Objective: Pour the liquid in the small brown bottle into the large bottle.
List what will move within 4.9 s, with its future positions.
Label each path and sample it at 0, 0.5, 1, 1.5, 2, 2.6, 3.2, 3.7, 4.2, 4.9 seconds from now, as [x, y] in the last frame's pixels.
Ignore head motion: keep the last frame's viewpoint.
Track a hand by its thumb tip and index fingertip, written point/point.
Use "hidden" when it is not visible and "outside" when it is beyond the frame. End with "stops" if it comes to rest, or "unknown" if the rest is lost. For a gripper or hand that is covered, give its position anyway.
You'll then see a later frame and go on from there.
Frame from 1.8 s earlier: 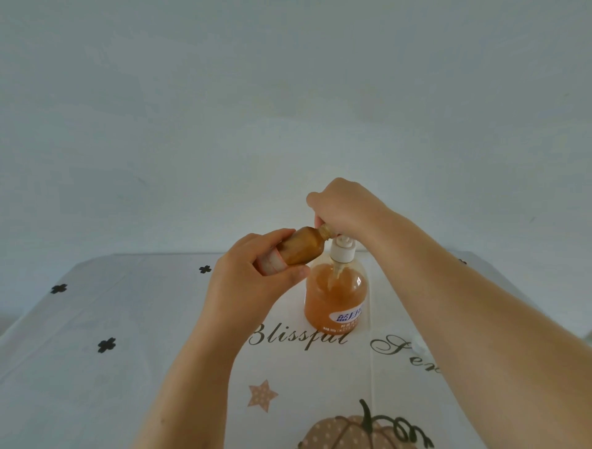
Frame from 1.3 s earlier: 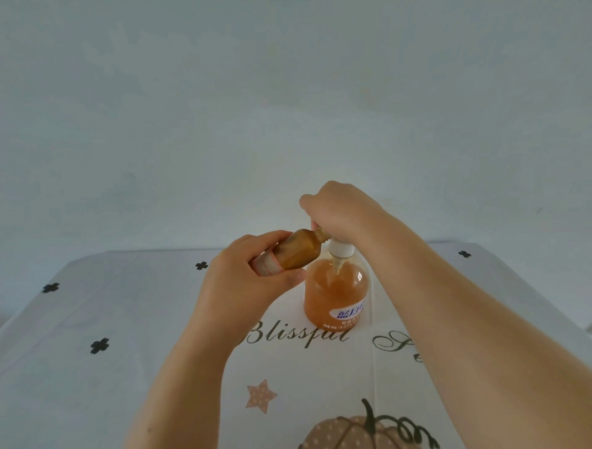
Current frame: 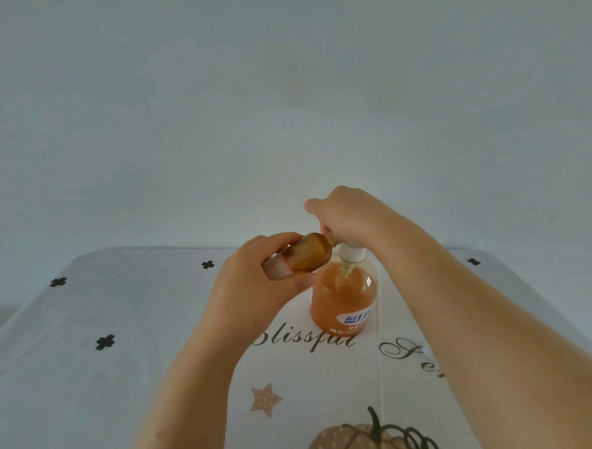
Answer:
left hand: [323, 272]/[315, 242] [326, 268]/[322, 239] [326, 274]/[324, 250] [326, 269]/[325, 246] [324, 269]/[320, 241] [328, 270]/[323, 244] [323, 269]/[319, 245] [326, 272]/[322, 245] [319, 267]/[313, 227] [322, 271]/[320, 238]
right hand: [314, 204]/[320, 229] [313, 189]/[325, 223] [315, 200]/[325, 229] [317, 191]/[327, 222] [310, 197]/[320, 224] [315, 200]/[322, 225] [314, 195]/[322, 223] [313, 199]/[320, 225] [307, 191]/[319, 222] [313, 202]/[321, 225]

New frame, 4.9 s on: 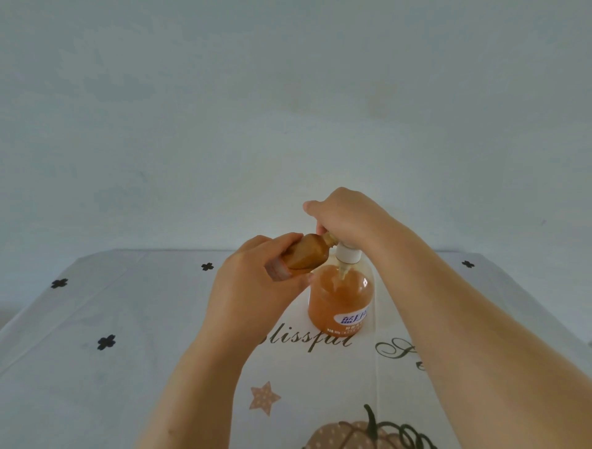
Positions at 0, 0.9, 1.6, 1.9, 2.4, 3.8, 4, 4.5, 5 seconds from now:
left hand: [319, 272]/[317, 240] [321, 271]/[320, 242] [319, 266]/[311, 227] [319, 270]/[315, 242] [318, 271]/[316, 239] [324, 268]/[312, 228] stops

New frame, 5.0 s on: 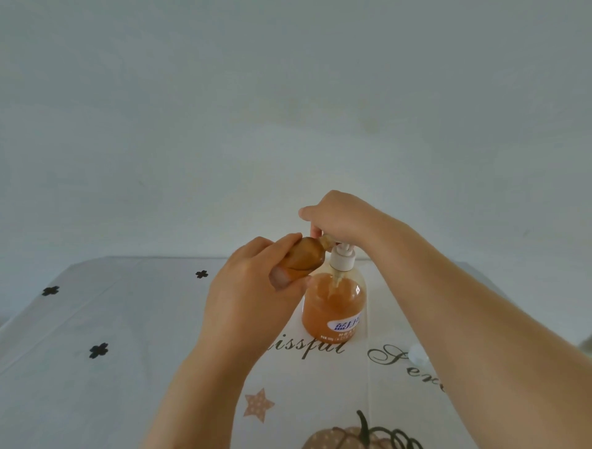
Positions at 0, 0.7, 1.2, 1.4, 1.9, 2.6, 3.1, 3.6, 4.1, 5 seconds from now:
right hand: [308, 215]/[311, 233] [305, 210]/[310, 237] [309, 205]/[314, 232] [307, 207]/[314, 232] [305, 211]/[312, 236] [304, 204]/[312, 232] [303, 208]/[311, 235] [300, 201]/[312, 236] stops

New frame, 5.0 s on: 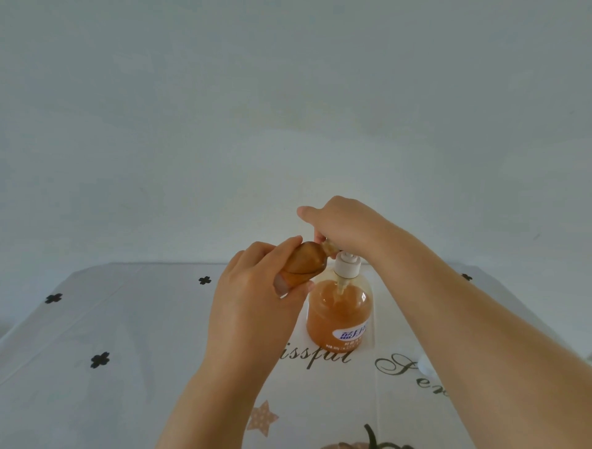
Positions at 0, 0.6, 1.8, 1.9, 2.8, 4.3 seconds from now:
left hand: [312, 280]/[302, 233] [311, 283]/[305, 240] [315, 280]/[304, 229] [316, 280]/[300, 225] [306, 282]/[307, 246] [309, 280]/[302, 235]

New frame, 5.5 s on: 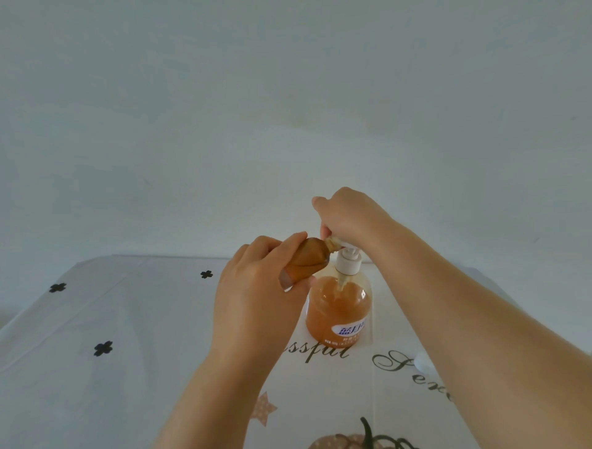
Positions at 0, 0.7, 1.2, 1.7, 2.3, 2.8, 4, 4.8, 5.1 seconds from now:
right hand: [328, 209]/[324, 230] [319, 206]/[321, 232] [325, 205]/[321, 228] [316, 215]/[319, 233] [321, 210]/[321, 229] [319, 213]/[321, 233] [315, 200]/[323, 230] stops

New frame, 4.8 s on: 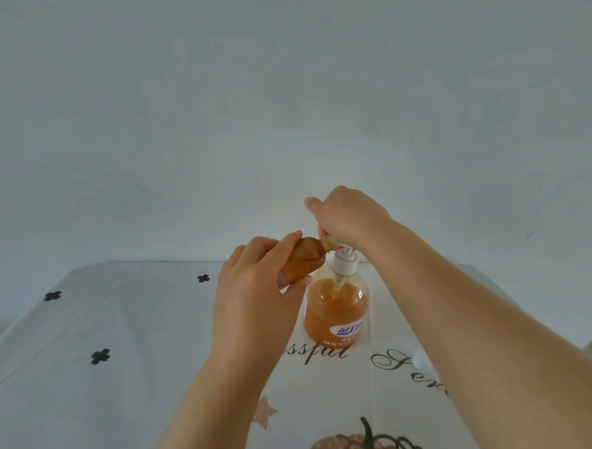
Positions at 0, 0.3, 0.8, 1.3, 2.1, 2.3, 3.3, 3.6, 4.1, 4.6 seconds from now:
left hand: [306, 275]/[298, 229] [305, 277]/[298, 233] [304, 281]/[302, 245] [303, 276]/[298, 232] [303, 276]/[298, 233] [306, 274]/[299, 231] [308, 278]/[302, 235] [311, 277]/[301, 233] [303, 280]/[299, 239] [307, 277]/[303, 234]
right hand: [314, 195]/[322, 228] [313, 200]/[320, 229] [309, 207]/[317, 237] [321, 207]/[318, 232] [320, 212]/[318, 233] [322, 208]/[319, 232] [319, 213]/[314, 236] [316, 209]/[314, 235] [311, 215]/[311, 244] [313, 208]/[314, 237]

